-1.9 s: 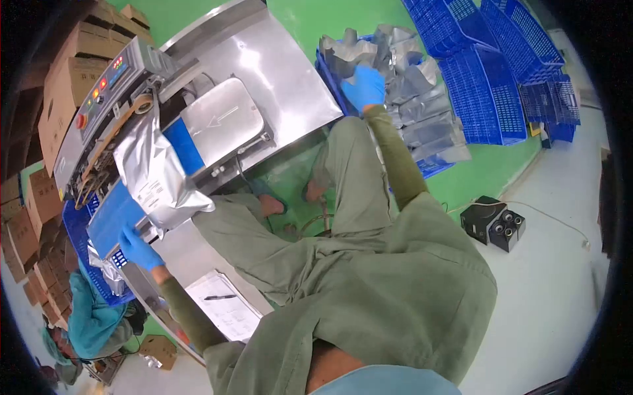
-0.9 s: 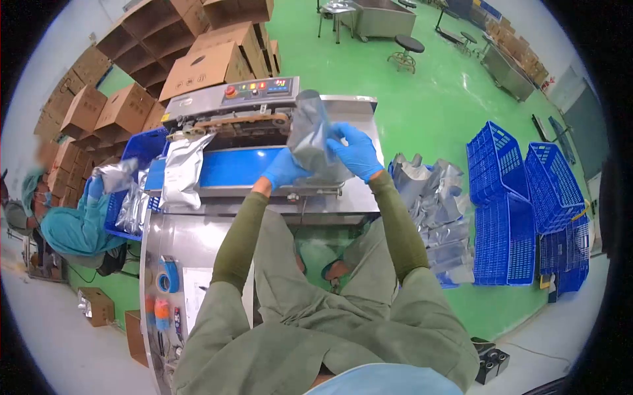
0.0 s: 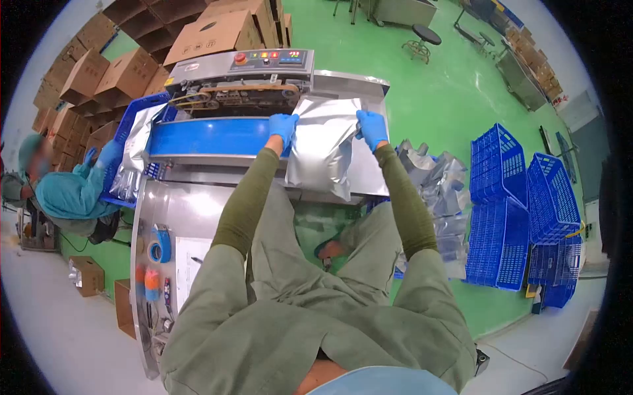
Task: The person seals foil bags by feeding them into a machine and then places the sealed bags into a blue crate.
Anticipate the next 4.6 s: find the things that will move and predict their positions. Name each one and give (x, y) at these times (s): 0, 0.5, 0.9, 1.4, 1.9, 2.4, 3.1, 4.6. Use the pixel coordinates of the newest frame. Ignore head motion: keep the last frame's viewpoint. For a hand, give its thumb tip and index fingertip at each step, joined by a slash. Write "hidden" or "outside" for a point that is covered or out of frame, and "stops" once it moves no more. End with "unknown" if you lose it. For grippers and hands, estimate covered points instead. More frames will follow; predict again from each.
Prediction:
silver foil bag: (322, 146) (293, 142) (167, 136) (167, 136) (167, 136) (167, 136) hidden hidden
silver foil bag: hidden hidden (412, 165) (412, 165) (411, 160) (373, 73) (329, 130) (246, 142)
left hand: (298, 116)/(296, 124) (264, 109)/(263, 115) (186, 47)/(187, 28) unknown
right hand: (359, 113)/(356, 120) (324, 103)/(323, 108) (447, 79)/(442, 73) (493, 103)/(495, 95) (410, 166)/(415, 169) (346, 104)/(354, 101) (379, 115)/(381, 111) (408, 156)/(410, 155)

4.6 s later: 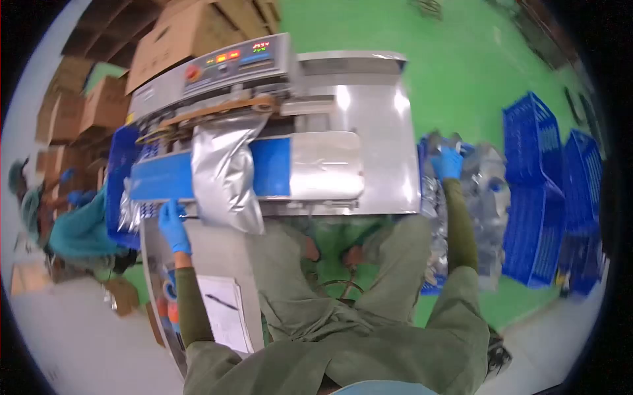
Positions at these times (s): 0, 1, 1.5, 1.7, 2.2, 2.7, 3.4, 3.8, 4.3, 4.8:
silver foil bag: (228, 173) (228, 173) (133, 184) (134, 192) (171, 223) (241, 184) (340, 160) (345, 155) (314, 151) (228, 148)
silver foil bag: (447, 148) (313, 164) (310, 162) (316, 170) (469, 207) (483, 185) stops
left hand: (171, 201)/(176, 202) (142, 213)/(141, 216) (142, 209)/(144, 204) (147, 221)/(149, 215) (188, 263)/(196, 252) (252, 263)/(252, 246) (283, 181)/(287, 186) (288, 147)/(292, 154) (255, 128)/(258, 133) (199, 157)/(204, 152)
right hand: (436, 151)/(440, 150) (319, 64)/(365, 73) (294, 121)/(312, 121) (310, 113)/(330, 110) (491, 182)/(500, 183) (466, 216)/(479, 213) (387, 134)/(383, 140) (388, 127)/(386, 128) (343, 108)/(343, 111) (334, 132)/(339, 137)

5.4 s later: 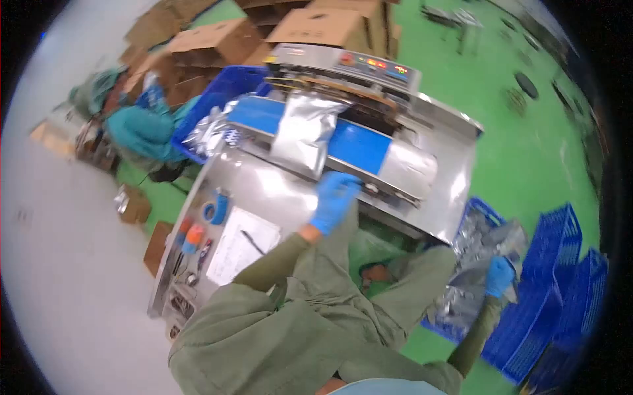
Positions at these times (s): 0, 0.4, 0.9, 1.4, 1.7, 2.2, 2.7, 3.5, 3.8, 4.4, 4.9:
silver foil bag: (494, 259) (451, 149) (410, 160) (412, 133) (415, 136) (408, 134) (416, 140) (372, 154) (279, 117) stops
silver foil bag: hidden hidden hidden hidden (507, 240) (507, 240) (507, 240) (507, 240) (507, 240) (510, 218) (441, 123)
left hand: (353, 187)/(353, 181) (439, 185)/(420, 125) (392, 179)/(401, 130) (390, 157)/(391, 131) (392, 153)/(398, 131) (373, 125)/(378, 114) (388, 116)/(387, 119) (353, 113)/(351, 118) (304, 117)/(304, 113) (303, 176)/(302, 171) (414, 158)/(409, 135)
right hand: (497, 259)/(496, 265) (440, 148)/(458, 166) (398, 132)/(411, 130) (425, 147)/(431, 140) (450, 151)/(457, 131) (446, 157)/(450, 154) (456, 147)/(454, 146) (410, 127)/(410, 131) (443, 132)/(439, 137) (517, 214)/(518, 213) (432, 128)/(443, 123)

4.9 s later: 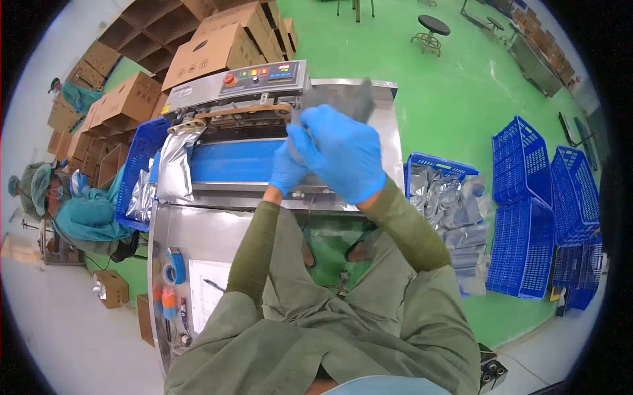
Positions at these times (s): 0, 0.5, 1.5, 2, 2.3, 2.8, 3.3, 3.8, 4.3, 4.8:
silver foil bag: (338, 107) (322, 127) (323, 160) (255, 161) (183, 161) (183, 161) (183, 161) (183, 161) hidden hidden
silver foil bag: hidden hidden (472, 198) (472, 198) (478, 188) (466, 141) (304, 136) (302, 144) (319, 151) (297, 160)
left hand: (324, 154)/(311, 133) (293, 146)/(295, 130) (284, 130)/(287, 136) (240, 136)/(249, 137) (183, 209)/(186, 218) (297, 190)/(295, 177) (310, 164)/(298, 143) (259, 143)/(262, 130) (287, 128)/(288, 133) (269, 130)/(270, 135)
right hand: (309, 131)/(321, 119) (349, 127)/(355, 120) (351, 121)/(353, 131) (325, 126)/(324, 125) (459, 173)/(464, 175) (460, 151)/(468, 156) (333, 135)/(335, 109) (353, 132)/(358, 127) (365, 122)/(363, 125) (332, 118)/(333, 126)

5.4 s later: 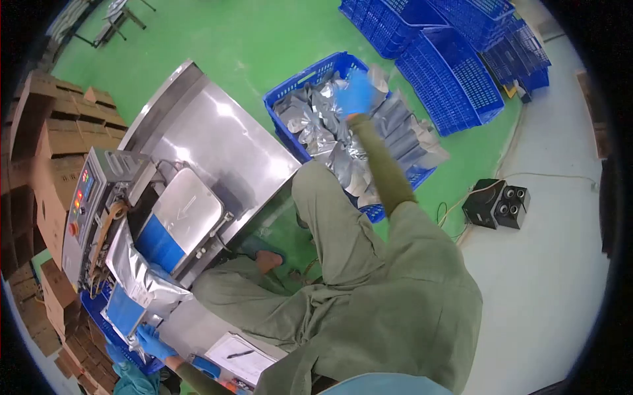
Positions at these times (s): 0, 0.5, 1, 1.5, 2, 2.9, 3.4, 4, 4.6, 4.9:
silver foil bag: (370, 91) (264, 153) (111, 391) outside (148, 324) (142, 317) stops
silver foil bag: hidden hidden hidden hidden (387, 120) (387, 120) (371, 101) (143, 206) (156, 243) (139, 229)
left hand: (137, 326)/(138, 321) (206, 245)/(167, 232) (167, 252)/(144, 238) (119, 281)/(113, 274) (142, 221)/(150, 224) (128, 296)/(129, 287) (151, 326)/(147, 322) (173, 234)/(153, 222) (124, 271)/(114, 265) (113, 251)/(121, 248)
right hand: (331, 92)/(335, 90) (288, 125)/(313, 123) (120, 250)/(113, 234) (157, 193)/(140, 185) (171, 156)/(176, 157) (217, 139)/(225, 137) (364, 102)/(372, 104) (124, 252)/(103, 234) (178, 187)/(165, 178) (144, 182)/(152, 181)

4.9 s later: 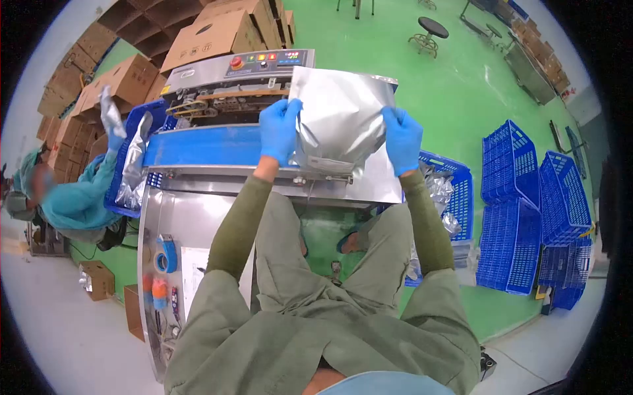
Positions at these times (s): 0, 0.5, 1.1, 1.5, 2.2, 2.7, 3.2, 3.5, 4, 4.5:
silver foil bag: (338, 120) (309, 147) (186, 142) (186, 142) (186, 142) (186, 142) hidden hidden hidden hidden
silver foil bag: (465, 252) (465, 252) (465, 252) (484, 229) (332, 113) (336, 144) (333, 149) (315, 152) (259, 148) (259, 148)
left hand: (298, 106)/(299, 112) (280, 114)/(279, 120) (173, 206)/(169, 204) (213, 191)/(213, 194) (324, 153)/(319, 134) (288, 127)/(295, 115) (302, 117)/(301, 124) (285, 118)/(285, 123) (227, 132)/(229, 133) (187, 194)/(185, 192)
right hand: (384, 111)/(381, 116) (346, 108)/(343, 116) (457, 228)/(463, 230) (476, 231)/(476, 237) (371, 123)/(381, 109) (392, 131)/(396, 128) (375, 112)/(373, 119) (352, 109)/(349, 120) (368, 132)/(365, 135) (466, 255)/(467, 260)

